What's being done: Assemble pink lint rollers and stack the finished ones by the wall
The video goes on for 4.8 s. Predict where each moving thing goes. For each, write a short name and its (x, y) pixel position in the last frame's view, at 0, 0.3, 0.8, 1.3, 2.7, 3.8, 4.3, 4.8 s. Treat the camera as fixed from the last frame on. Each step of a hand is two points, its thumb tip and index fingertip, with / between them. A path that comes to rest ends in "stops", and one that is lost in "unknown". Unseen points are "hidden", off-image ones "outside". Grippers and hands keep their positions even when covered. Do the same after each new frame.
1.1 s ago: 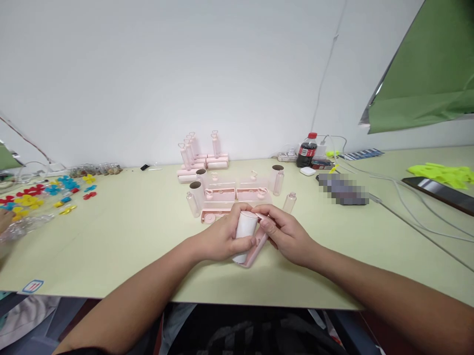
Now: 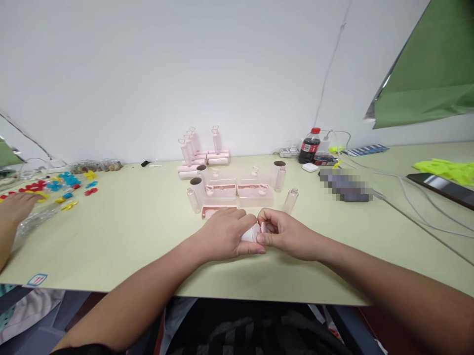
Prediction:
white adhesive roll: (250, 234) (249, 235) (248, 223) (248, 224) (224, 211) (231, 215) (232, 218) (235, 219)
pink roller frame: (263, 229) (262, 230) (258, 214) (258, 218) (236, 213) (241, 219) (243, 221) (245, 222)
clear pink roller handle: (291, 200) (291, 200) (291, 200) (291, 200) (284, 200) (259, 222) (265, 225) (265, 226)
left hand: (268, 254)/(247, 234) (267, 254)/(246, 233) (261, 236)/(257, 215) (258, 233)/(251, 220) (233, 195)/(233, 195) (245, 212)/(238, 202) (250, 214)/(243, 205) (254, 217)/(243, 205)
right hand: (253, 242)/(263, 230) (252, 240)/(263, 231) (257, 223)/(253, 213) (252, 229)/(252, 224) (279, 206)/(283, 206) (259, 227)/(252, 222) (267, 218)/(262, 208) (270, 213)/(264, 211)

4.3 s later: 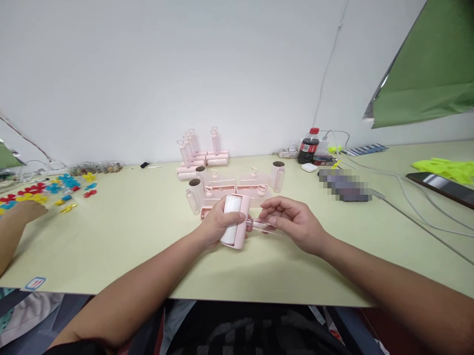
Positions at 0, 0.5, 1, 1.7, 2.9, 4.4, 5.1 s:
white adhesive roll: (231, 219) (234, 220) (234, 223) (231, 223) (219, 211) (225, 226) (245, 180)
pink roller frame: (242, 222) (244, 223) (245, 225) (245, 223) (233, 211) (242, 225) (239, 192)
clear pink roller handle: (263, 226) (264, 227) (267, 228) (268, 222) (262, 210) (259, 220) (233, 227)
left hand: (249, 215)/(242, 205) (253, 218)/(242, 205) (251, 222)/(243, 208) (246, 221)/(253, 212) (226, 205)/(243, 203) (247, 218)/(266, 209) (240, 209)/(245, 204)
right hand: (266, 218)/(261, 209) (269, 214)/(263, 211) (273, 217)/(263, 210) (279, 195)/(264, 193) (281, 199)/(276, 203) (261, 203)/(241, 205) (268, 197)/(265, 197)

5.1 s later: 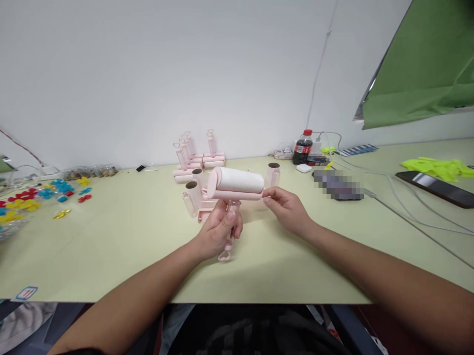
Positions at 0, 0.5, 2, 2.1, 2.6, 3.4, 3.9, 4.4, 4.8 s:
white adhesive roll: (241, 181) (257, 191) (265, 205) (265, 206) (265, 205) (263, 203) hidden hidden hidden
pink roller frame: (236, 194) (252, 203) (256, 210) (256, 211) (256, 211) (256, 210) (263, 192) (256, 155) (243, 144)
clear pink roller handle: (230, 229) (238, 224) (246, 220) (246, 220) (246, 220) (243, 222) (237, 200) (232, 131) (239, 130)
translucent roller cover: (252, 204) hidden (272, 193) (272, 195) (267, 200) (266, 199) (268, 187) (260, 149) (244, 149)
left hand: (236, 211)/(241, 206) (248, 218)/(252, 214) (251, 223)/(256, 213) (251, 223)/(258, 213) (250, 224)/(257, 213) (255, 223)/(256, 214) (237, 210)/(236, 197) (230, 122)/(223, 126) (240, 122)/(237, 120)
right hand: (264, 198)/(262, 199) (257, 212)/(248, 192) (281, 200)/(272, 181) (282, 201)/(272, 181) (274, 209)/(263, 188) (268, 207)/(258, 190) (278, 185)/(263, 187) (286, 174)/(263, 181) (253, 206)/(246, 206)

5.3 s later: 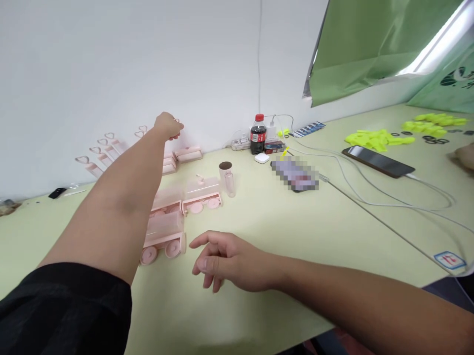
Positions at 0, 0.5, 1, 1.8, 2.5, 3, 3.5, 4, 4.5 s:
white adhesive roll: (124, 230) (124, 230) (125, 230) (224, 260) (222, 240) (219, 248) (215, 253) (229, 228) (223, 241)
pink round end cap: (173, 248) (173, 248) (173, 248) hidden hidden (190, 271) (200, 261) (212, 246) (197, 259)
left hand: (187, 128)/(180, 130) (182, 138)/(173, 134) (122, 220)/(112, 220) (179, 258)/(173, 258) (195, 273)/(189, 266) (191, 274)/(190, 265) (198, 266)/(201, 255) (209, 268)/(204, 252) (203, 264)/(195, 263)
right hand: (195, 270)/(189, 252) (198, 270)/(194, 256) (200, 256)/(199, 244) (221, 292)/(196, 227) (205, 248)/(210, 233) (203, 262)/(213, 247) (203, 251)/(201, 248) (213, 222)/(216, 223) (205, 249)/(211, 235)

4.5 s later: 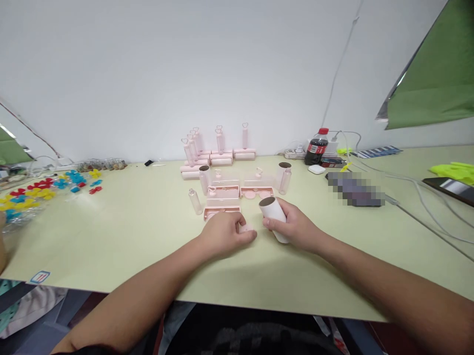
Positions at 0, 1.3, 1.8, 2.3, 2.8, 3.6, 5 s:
white adhesive roll: (276, 219) (272, 218) (270, 220) (273, 220) (273, 219) (267, 210) (265, 214)
pink round end cap: (247, 229) (261, 210) (258, 213) (266, 204) (269, 201) hidden hidden
pink round end cap: (212, 215) hidden hidden (235, 222) (241, 223) (242, 204) (249, 200)
left hand: (253, 233)/(244, 232) (226, 209)/(231, 199) (215, 223)/(211, 231) (244, 226)/(238, 234) (247, 218)/(236, 219) (243, 206)/(241, 197) (243, 226)/(250, 203)
right hand: (261, 219)/(263, 214) (261, 228)/(262, 222) (259, 233)/(264, 227) (262, 222)/(265, 216) (262, 217)/(266, 211) (274, 207)/(279, 205) (270, 218)/(258, 212)

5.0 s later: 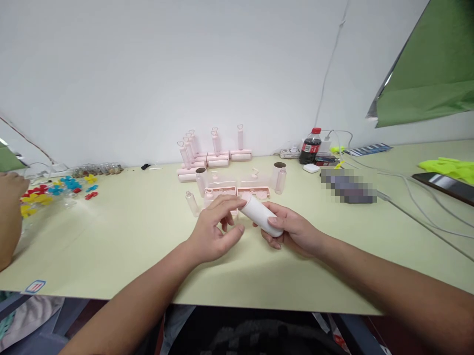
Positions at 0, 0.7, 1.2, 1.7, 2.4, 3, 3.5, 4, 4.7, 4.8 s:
white adhesive roll: (261, 214) (267, 208) (263, 218) (257, 229) (265, 237) (266, 233) (263, 226) (264, 227) (259, 220) (259, 218)
pink round end cap: (245, 201) (248, 193) (241, 212) (245, 248) (274, 227) (265, 237) (258, 227) (257, 228) (247, 219) (245, 216)
pink roller frame: (223, 213) (226, 213) (223, 228) (232, 227) (249, 224) (246, 234) (244, 226) (245, 227) (244, 217) (241, 212)
left hand: (241, 227)/(247, 204) (223, 222)/(227, 216) (233, 228)/(231, 226) (238, 207)/(239, 206) (254, 240)/(245, 207) (258, 242)/(250, 236) (257, 231)/(245, 228) (255, 231)/(247, 229) (249, 222)/(248, 217) (243, 215)/(245, 209)
right hand: (267, 218)/(255, 213) (272, 202)/(262, 206) (270, 220)/(262, 214) (261, 221)/(260, 210) (273, 224)/(244, 215) (254, 250)/(248, 224) (253, 240)/(260, 225) (252, 238)/(262, 226) (254, 227)/(261, 219) (253, 230)/(260, 220)

